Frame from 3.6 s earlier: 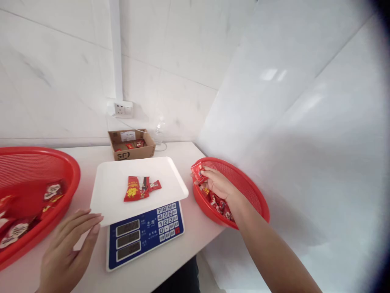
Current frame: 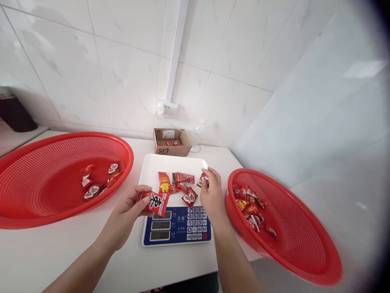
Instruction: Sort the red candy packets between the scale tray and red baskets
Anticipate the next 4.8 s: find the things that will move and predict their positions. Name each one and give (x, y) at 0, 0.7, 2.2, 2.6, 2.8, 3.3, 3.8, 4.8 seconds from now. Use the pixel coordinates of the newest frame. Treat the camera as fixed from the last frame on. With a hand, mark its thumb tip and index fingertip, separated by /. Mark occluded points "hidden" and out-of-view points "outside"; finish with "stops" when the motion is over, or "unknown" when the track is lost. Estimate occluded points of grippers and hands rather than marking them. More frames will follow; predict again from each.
red peanut snack packet: (156, 202) (157, 210) (173, 265) (169, 253) (167, 247) (161, 232) (153, 233) (220, 236)
dark red packet with white label: (202, 179) hidden (193, 178) stops
left hand: (148, 195)/(149, 192) (151, 203)/(153, 196) (179, 268)/(185, 256) unknown
right hand: (207, 180)/(202, 170) (186, 200)/(190, 181) (185, 272)/(179, 272) (273, 216)/(271, 214) unknown

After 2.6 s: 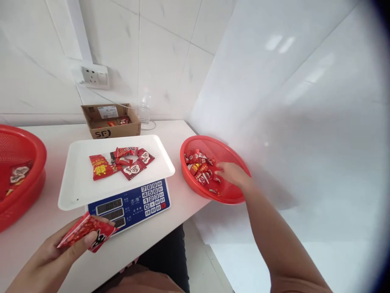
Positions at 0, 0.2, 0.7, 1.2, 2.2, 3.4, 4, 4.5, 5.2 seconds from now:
red peanut snack packet: (110, 246) (105, 243) (92, 232) (78, 239) (167, 205) (165, 202) (187, 208) (200, 188) (209, 169)

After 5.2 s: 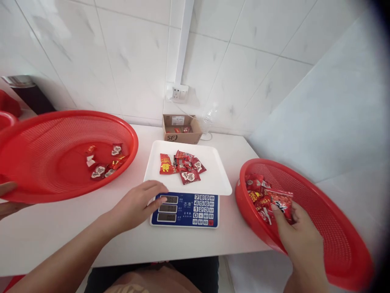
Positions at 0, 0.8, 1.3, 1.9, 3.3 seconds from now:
red plastic basket: hidden (8, 142) (61, 141) (104, 142) (104, 142)
left hand: (162, 198)/(168, 194) (100, 151)/(86, 139) (121, 154)/(114, 144) (182, 179)/(185, 153) (175, 159)/(178, 152)
right hand: (273, 206)/(279, 200) (252, 207)/(254, 194) (252, 205)/(255, 193) (252, 204)/(252, 195) (251, 205)/(250, 194)

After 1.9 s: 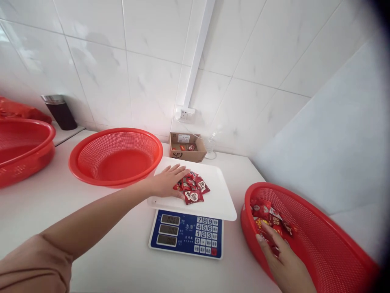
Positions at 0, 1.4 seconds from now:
left hand: (186, 198)/(190, 171) (181, 177)/(183, 169)

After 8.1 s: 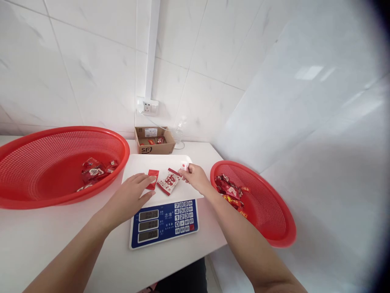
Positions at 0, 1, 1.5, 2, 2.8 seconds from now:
left hand: (154, 190)/(156, 180) (153, 191)/(155, 179) (154, 195)/(156, 180) (155, 197)/(158, 181) (163, 188)/(164, 193)
right hand: (179, 170)/(182, 174) (240, 189)/(238, 187) (235, 188)/(234, 187) (229, 178)/(228, 175) (160, 194)/(160, 183)

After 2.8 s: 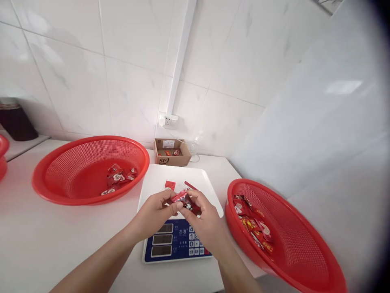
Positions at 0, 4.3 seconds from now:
dark red candy bar packet: (182, 199) (163, 192)
left hand: (183, 201)/(184, 206) (176, 193)/(174, 191)
right hand: (180, 207)/(180, 196) (247, 227)/(241, 211)

